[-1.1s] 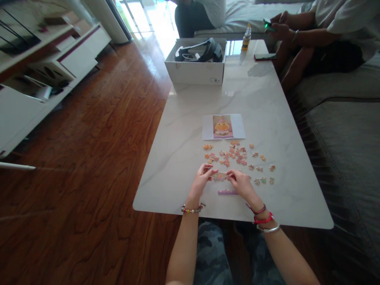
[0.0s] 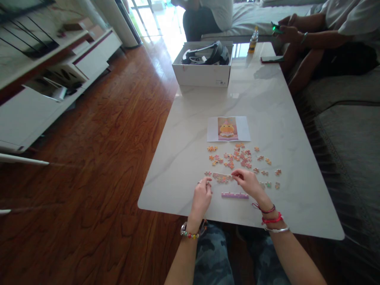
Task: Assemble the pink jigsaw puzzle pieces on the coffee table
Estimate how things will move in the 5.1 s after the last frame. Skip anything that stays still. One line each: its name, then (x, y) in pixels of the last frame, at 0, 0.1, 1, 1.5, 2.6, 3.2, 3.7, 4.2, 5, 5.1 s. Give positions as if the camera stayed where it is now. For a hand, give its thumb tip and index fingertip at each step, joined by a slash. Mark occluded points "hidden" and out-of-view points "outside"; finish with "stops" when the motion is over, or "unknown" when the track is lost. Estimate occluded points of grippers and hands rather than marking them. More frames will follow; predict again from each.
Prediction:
small pink jigsaw piece: (231, 176) (225, 172) (229, 179) (231, 180) (231, 179) (227, 179) (213, 168) stops
mauve jigsaw piece: (208, 173) (208, 173) (216, 184) (218, 183) (218, 183) hidden hidden (207, 178) (204, 172) (204, 172)
left hand: (208, 186)/(213, 182) (199, 184)/(205, 184) (217, 185)/(216, 185) (219, 184)/(218, 184) (219, 185)/(218, 184) (213, 182)/(214, 182) (206, 174)/(207, 173) (212, 180)/(211, 168) (242, 175)/(240, 176) (246, 172)/(244, 172)
right hand: (235, 176)/(231, 177) (229, 172)/(225, 173) (231, 180)/(229, 181) (234, 180)/(231, 181) (234, 180)/(230, 182) (230, 180)/(226, 181) (217, 168)/(214, 169) (224, 176)/(222, 173) (242, 175)/(240, 173) (246, 171)/(244, 170)

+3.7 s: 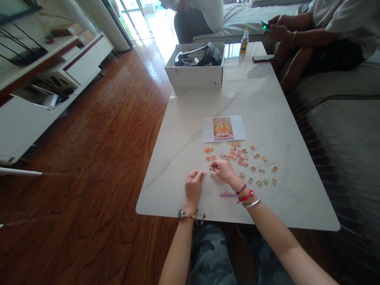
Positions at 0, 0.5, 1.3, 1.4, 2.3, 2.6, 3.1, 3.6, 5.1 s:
grayish pink jigsaw piece: hidden hidden (237, 174) (241, 169) (234, 167) (231, 168) (227, 168) stops
pale pink jigsaw piece: hidden hidden hidden hidden (240, 175) (238, 177) (232, 175) (233, 168) (232, 169)
left hand: (204, 175)/(205, 174) (209, 181)/(208, 169) (239, 174)/(237, 175) (242, 171)/(241, 171) (236, 170)/(236, 166) (234, 171)/(234, 166) (228, 171)/(230, 166) (231, 168)/(231, 164) (231, 174)/(229, 169)
right hand: (214, 168)/(211, 170) (222, 176)/(220, 173) (239, 174)/(237, 172) (243, 170)/(241, 169) (242, 177)/(238, 177) (242, 179)/(238, 177) (236, 181)/(231, 179) (233, 167)/(234, 167) (231, 173)/(230, 168)

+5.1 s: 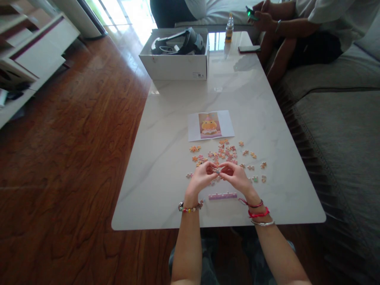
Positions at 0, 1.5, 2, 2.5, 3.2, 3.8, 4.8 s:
grayish pink jigsaw piece: (216, 170) (214, 164) (218, 165) (218, 163) (221, 162) hidden hidden
pale pink jigsaw piece: (220, 170) (224, 162) (221, 165) (222, 164) (224, 162) (224, 173) (221, 161)
left hand: (219, 175)/(217, 170) (217, 165)/(214, 162) (220, 169)/(219, 166) (222, 169)/(220, 161) (225, 165)/(221, 163) (213, 190)/(216, 183) (211, 182)/(214, 173)
right hand: (219, 174)/(218, 169) (225, 166)/(225, 161) (219, 169)/(219, 162) (221, 169)/(220, 161) (225, 162)/(225, 157) (225, 178)/(221, 174) (223, 164)/(221, 162)

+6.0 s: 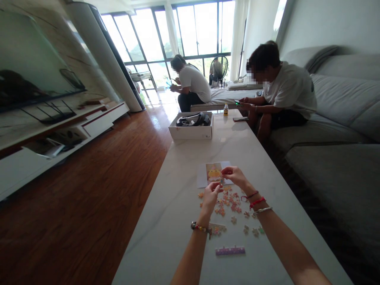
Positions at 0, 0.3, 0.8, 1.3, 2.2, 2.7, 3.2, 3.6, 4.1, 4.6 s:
pale pink jigsaw piece: (222, 178) (222, 179) (223, 182) (230, 220) (229, 221) stops
left hand: (221, 185)/(222, 185) (221, 185)/(222, 185) (222, 188)/(223, 188) (218, 231)/(220, 226) (218, 241)/(223, 228) (221, 241)/(227, 228) (221, 240)/(227, 227) stops
right hand: (222, 175)/(221, 174) (222, 176)/(221, 174) (222, 179)/(221, 178) (229, 221)/(227, 219) (231, 220)/(226, 220) (228, 220)/(224, 221) (229, 220)/(225, 222) (228, 222)/(225, 223) stops

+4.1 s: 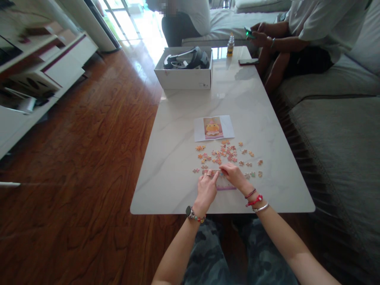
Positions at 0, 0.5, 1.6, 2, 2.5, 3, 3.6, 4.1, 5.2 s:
grayish pink jigsaw piece: hidden hidden hidden hidden (206, 143) (205, 143) (208, 155) (207, 168) (206, 141)
pale pink jigsaw piece: (221, 169) (221, 169) (220, 169) (216, 158) (227, 143) (227, 142) (226, 152) (227, 162) (226, 139)
left hand: (213, 181)/(219, 172) (212, 182)/(220, 172) (207, 179)/(213, 172) (204, 163)/(208, 159) (206, 146)/(209, 143) (204, 145)/(207, 142) (207, 156)/(209, 154) (206, 169)/(208, 168) (205, 143)/(208, 142)
right hand: (222, 170)/(219, 171) (222, 171)/(219, 170) (223, 176)/(220, 178) (219, 160)/(215, 161) (229, 144)/(226, 146) (229, 143)/(227, 144) (228, 152)/(225, 154) (228, 163)/(227, 166) (227, 140)/(223, 143)

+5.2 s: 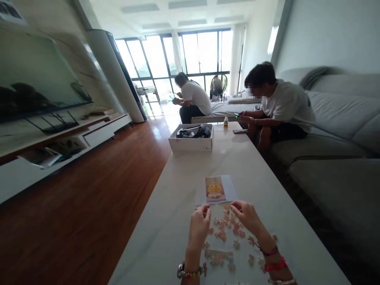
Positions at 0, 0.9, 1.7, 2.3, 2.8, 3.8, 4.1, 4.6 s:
grayish pink jigsaw piece: (210, 207) (208, 214) (220, 248) (226, 254) (218, 222) hidden hidden hidden
pale pink jigsaw piece: (231, 205) (231, 211) (234, 248) (233, 255) (234, 219) (233, 255) stops
left hand: (209, 211)/(212, 209) (208, 216)/(210, 215) (221, 251)/(220, 249) (227, 256)/(222, 252) (218, 220)/(216, 227) (228, 275)/(235, 262) stops
right hand: (231, 207)/(228, 210) (232, 211)/(229, 215) (238, 257)/(233, 250) (235, 260)/(234, 257) (236, 219)/(234, 221) (237, 270)/(233, 256) (235, 267)/(232, 255) (235, 265)/(231, 258)

